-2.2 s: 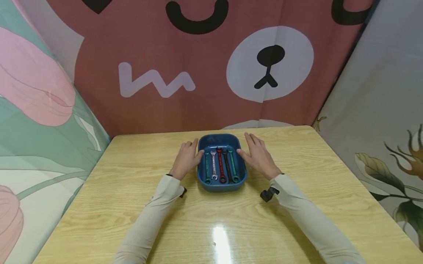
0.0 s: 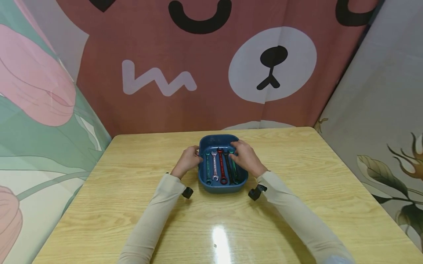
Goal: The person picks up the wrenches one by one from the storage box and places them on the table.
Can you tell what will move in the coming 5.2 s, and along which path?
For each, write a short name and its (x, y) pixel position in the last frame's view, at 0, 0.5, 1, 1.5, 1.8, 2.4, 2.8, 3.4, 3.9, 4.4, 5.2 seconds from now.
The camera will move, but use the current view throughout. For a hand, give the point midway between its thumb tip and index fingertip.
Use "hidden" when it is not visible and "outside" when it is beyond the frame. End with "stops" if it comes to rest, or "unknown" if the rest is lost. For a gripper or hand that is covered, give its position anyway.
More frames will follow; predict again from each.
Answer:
right hand: (232, 150) (231, 152) (231, 156) (231, 157) (231, 156) (229, 158) (229, 159) stops

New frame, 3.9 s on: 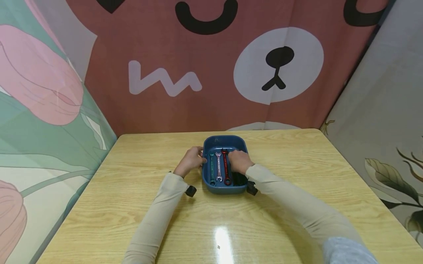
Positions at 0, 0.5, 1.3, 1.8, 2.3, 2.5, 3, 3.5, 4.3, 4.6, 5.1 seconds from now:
green combination wrench: (239, 175) (239, 175) (239, 174) (239, 173) (239, 171) (239, 170) (239, 167) (239, 164) (238, 159) (238, 157) (240, 154)
right hand: (232, 166) (233, 163) (233, 163) (233, 161) (233, 159) (233, 159) (233, 157) (234, 152) (234, 150) (234, 149) (236, 147)

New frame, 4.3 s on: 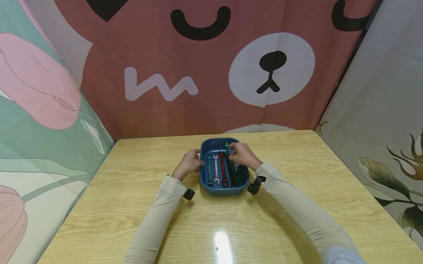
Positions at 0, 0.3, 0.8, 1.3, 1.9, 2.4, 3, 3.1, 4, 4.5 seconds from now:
green combination wrench: (232, 159) (232, 157) (234, 154) (238, 153) (241, 152) (244, 150) (249, 150) (250, 150) (255, 154) (256, 156)
right hand: (231, 152) (231, 151) (233, 149) (235, 147) (238, 145) (243, 143) (247, 141) (248, 141) (253, 146) (255, 148)

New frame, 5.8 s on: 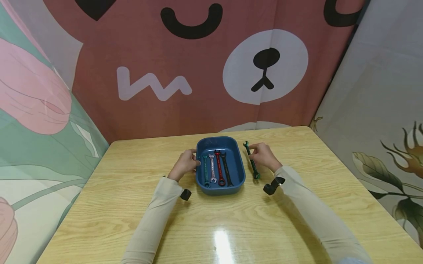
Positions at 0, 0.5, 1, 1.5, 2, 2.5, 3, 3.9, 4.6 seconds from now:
right hand: (251, 152) (250, 154) (249, 156) (249, 157) (250, 158) (251, 160) (251, 162) (251, 162) (252, 158)

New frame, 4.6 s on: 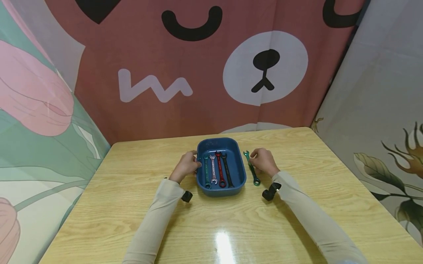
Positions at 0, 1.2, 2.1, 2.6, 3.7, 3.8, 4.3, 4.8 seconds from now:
right hand: (252, 159) (250, 150) (248, 147) (247, 146) (242, 146) (241, 146) (237, 146) (233, 151)

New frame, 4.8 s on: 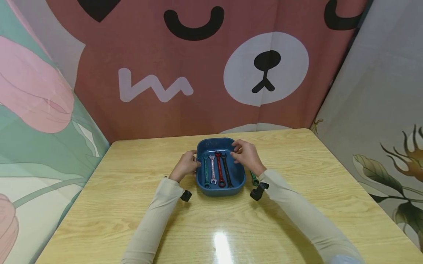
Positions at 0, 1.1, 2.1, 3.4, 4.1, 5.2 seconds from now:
right hand: (233, 151) (227, 155) (224, 164) stops

